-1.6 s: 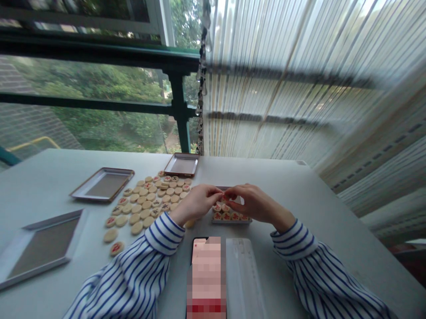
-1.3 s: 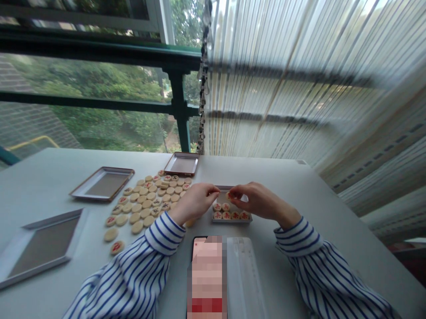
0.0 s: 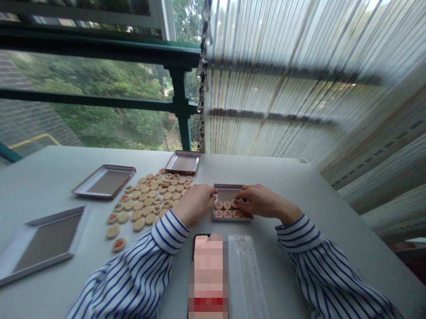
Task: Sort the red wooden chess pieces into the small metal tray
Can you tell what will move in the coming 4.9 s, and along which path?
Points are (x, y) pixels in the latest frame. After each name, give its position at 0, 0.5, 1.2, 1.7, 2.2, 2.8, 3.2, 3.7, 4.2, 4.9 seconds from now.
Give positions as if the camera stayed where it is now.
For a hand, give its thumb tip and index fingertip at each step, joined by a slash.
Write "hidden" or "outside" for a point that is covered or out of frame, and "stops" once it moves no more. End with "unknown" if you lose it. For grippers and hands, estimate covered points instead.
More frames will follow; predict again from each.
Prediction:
left hand: (217, 196)/(218, 195) (217, 196)/(218, 195) (217, 196)/(218, 196) (217, 197)/(219, 196) (217, 196)/(218, 195) (217, 196)/(218, 195) (214, 191)/(215, 190) (202, 178)/(204, 176) (170, 186)/(171, 182) (114, 213)/(122, 207)
right hand: (237, 204)/(237, 205) (240, 205)/(235, 206) (239, 206)/(236, 206) (239, 206)/(236, 207) (238, 206)/(236, 207) (239, 205)/(237, 206) (242, 198)/(240, 199) (241, 195)/(239, 197) (241, 187)/(237, 188) (230, 197)/(227, 196)

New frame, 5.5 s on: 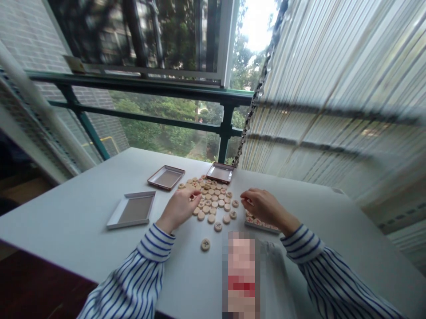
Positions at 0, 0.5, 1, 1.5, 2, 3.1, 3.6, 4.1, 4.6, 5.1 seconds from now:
round wooden chess piece with red character: (228, 194) (228, 194) (224, 192) (224, 192) (226, 189) (251, 191) (271, 192) (272, 195) stops
left hand: (201, 195)/(202, 195) (217, 193)/(219, 189) (219, 196)/(220, 191) (220, 196)/(221, 193) (219, 196)/(221, 192) (250, 190)/(252, 193) (269, 191)/(270, 193) (269, 196)/(269, 199) stops
right hand: (243, 200)/(241, 200) (231, 194)/(230, 193) (222, 191)/(223, 191) (225, 193)/(224, 193) (225, 192)/(225, 190) (251, 199)/(249, 193) (270, 199)/(268, 194) (272, 204)/(269, 200) (274, 204)/(267, 199) (273, 202)/(268, 195)

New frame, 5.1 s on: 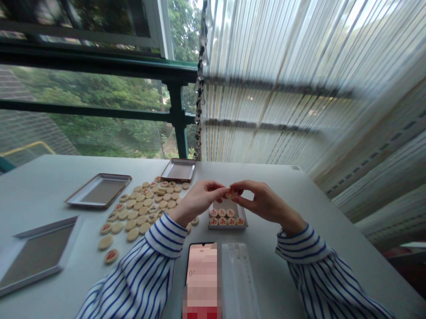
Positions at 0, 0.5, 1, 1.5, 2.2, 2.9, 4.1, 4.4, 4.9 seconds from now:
round wooden chess piece with red character: (230, 192) (230, 193) (230, 192) (232, 195) (238, 202) (238, 209) stops
left hand: (230, 189)/(230, 193) (231, 191)/(233, 195) (231, 191)/(230, 194) (219, 191)/(218, 190) (213, 202)/(215, 196) stops
right hand: (234, 198)/(229, 190) (235, 199)/(228, 190) (233, 199)/(228, 192) (235, 200)/(230, 196) (240, 206)/(237, 206) (238, 210)/(238, 211) (239, 212)/(238, 213) stops

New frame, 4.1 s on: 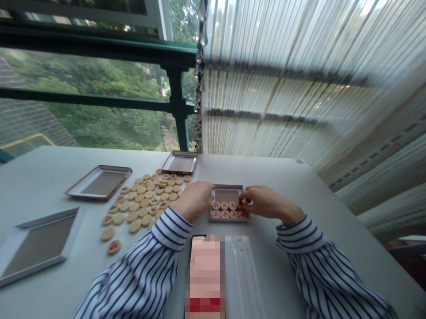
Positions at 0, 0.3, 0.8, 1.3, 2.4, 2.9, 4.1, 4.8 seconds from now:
right hand: (242, 205)/(240, 206) (243, 206)/(240, 207) (243, 206)/(240, 207) (241, 205)/(240, 205) (239, 206)/(234, 208) (239, 206)/(234, 208) (243, 206)/(241, 208) (246, 196)/(243, 197)

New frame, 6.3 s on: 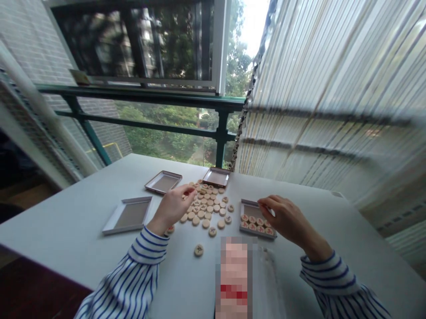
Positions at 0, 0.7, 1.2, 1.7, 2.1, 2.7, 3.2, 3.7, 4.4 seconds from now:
round wooden chess piece with red character: hidden hidden hidden (197, 185) (197, 186) (194, 182) (195, 179) (213, 189) (246, 190)
left hand: (196, 192)/(197, 191) (183, 184)/(185, 182) (183, 187)/(186, 184) (182, 188)/(186, 185) (183, 188)/(186, 185) (183, 185)/(186, 182) (195, 184)/(199, 183) (211, 188)/(213, 186) (245, 189)/(246, 190)
right hand: (262, 207)/(258, 205) (232, 199)/(230, 200) (210, 185)/(212, 189) (196, 184)/(199, 184) (196, 185)/(199, 184) (196, 183)/(194, 180) (197, 187)/(199, 185) (219, 195)/(218, 185) (261, 195)/(256, 193)

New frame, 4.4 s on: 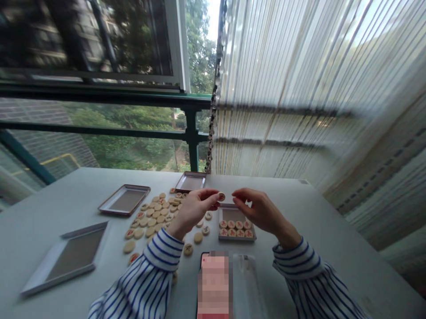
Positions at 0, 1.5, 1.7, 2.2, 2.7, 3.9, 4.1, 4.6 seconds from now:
round wooden chess piece with red character: (221, 196) (230, 195) (230, 195) (229, 196) (228, 196) (228, 197) (229, 198) (231, 203)
left hand: (220, 196)/(221, 195) (231, 199)/(230, 195) (231, 199)/(230, 195) (231, 200)/(232, 195) (230, 199)/(229, 194) (232, 199)/(231, 196) (231, 198)/(231, 196) (232, 201)/(233, 201)

